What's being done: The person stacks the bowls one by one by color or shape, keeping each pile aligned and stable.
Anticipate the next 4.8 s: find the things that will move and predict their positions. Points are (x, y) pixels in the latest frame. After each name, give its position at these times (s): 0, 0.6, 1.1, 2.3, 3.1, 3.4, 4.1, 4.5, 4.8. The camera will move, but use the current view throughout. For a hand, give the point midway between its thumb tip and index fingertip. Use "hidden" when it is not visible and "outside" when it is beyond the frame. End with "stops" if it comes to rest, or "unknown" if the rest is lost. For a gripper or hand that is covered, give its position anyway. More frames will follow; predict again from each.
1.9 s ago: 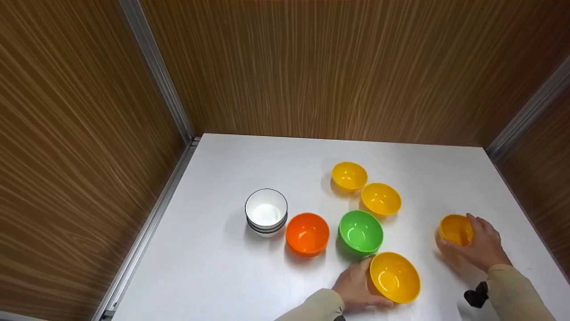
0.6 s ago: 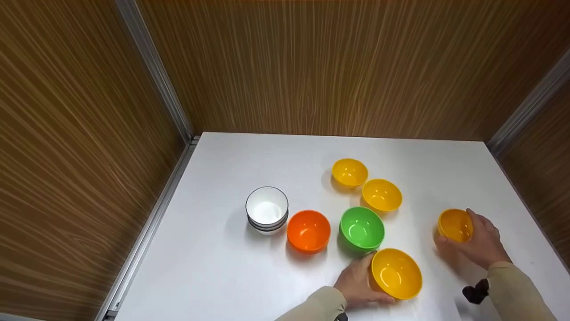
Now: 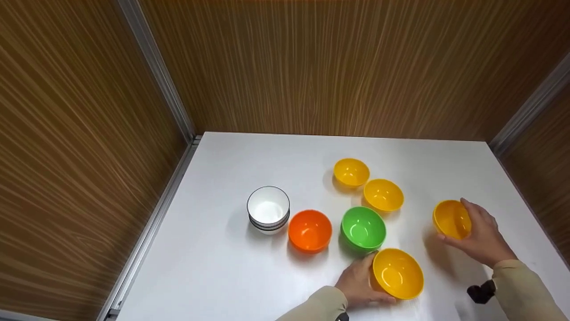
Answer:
yellow plastic bowl: (452, 220) (429, 229) (409, 248) (400, 266) stops
yellow plastic bowl: (398, 274) (399, 273) (396, 277) (388, 282) (388, 282) (387, 282) hidden hidden hidden
right hand: (453, 215) (427, 226) (410, 247) (401, 265) (398, 269) (397, 269) (401, 256) (428, 208) (422, 198)

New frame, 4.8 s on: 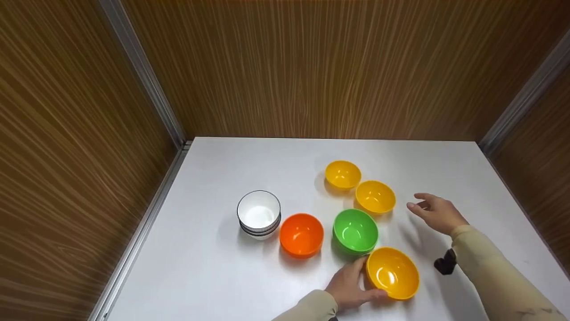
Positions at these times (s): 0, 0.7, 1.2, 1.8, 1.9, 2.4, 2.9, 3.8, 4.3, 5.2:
yellow plastic bowl: (375, 198) (375, 198) (376, 199) (388, 204) (390, 204) (402, 208) (401, 208) (397, 207) (402, 204) (399, 219)
right hand: (414, 199) (396, 194) (395, 196) (408, 198) (410, 199) (421, 200) (408, 196) (395, 203) (400, 200) (394, 219)

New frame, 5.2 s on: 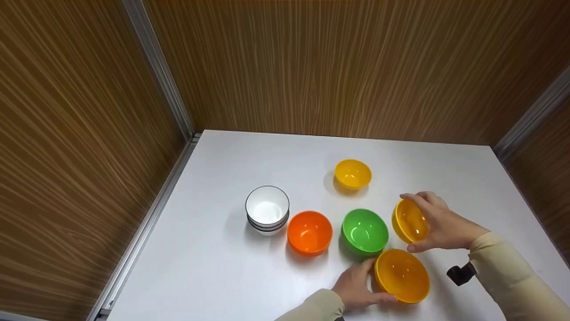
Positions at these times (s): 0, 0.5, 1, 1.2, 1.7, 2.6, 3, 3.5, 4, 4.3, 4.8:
yellow plastic bowl: (411, 221) (405, 241) (401, 259) (402, 265) (402, 271) (399, 274) (399, 274) stops
right hand: (406, 221) (400, 242) (397, 260) (397, 265) (397, 271) (393, 275) (394, 275) (394, 274) (393, 259) (397, 220) (387, 192)

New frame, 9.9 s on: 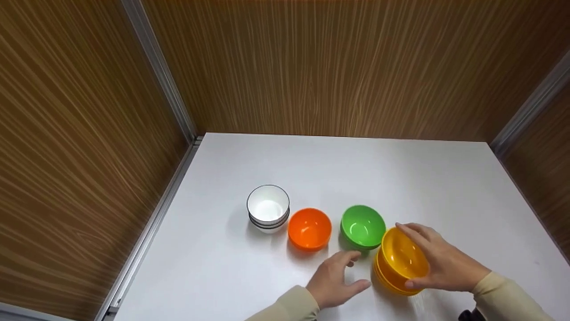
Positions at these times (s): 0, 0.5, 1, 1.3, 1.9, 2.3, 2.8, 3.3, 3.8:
yellow plastic bowl: (405, 253) (402, 265) (401, 266) (402, 266) (402, 266) (410, 259) (423, 232) (416, 219) (411, 213)
yellow plastic bowl: (395, 282) (393, 282) (393, 281) (393, 281) (394, 281) (399, 274) (412, 247) (406, 234) (402, 227)
left hand: (370, 264) (390, 269) (392, 269) (391, 269) (386, 272) (374, 277) (359, 297) stops
right hand: (404, 251) (402, 265) (403, 267) (402, 265) (404, 266) (413, 257) (424, 229) (418, 215) (414, 209)

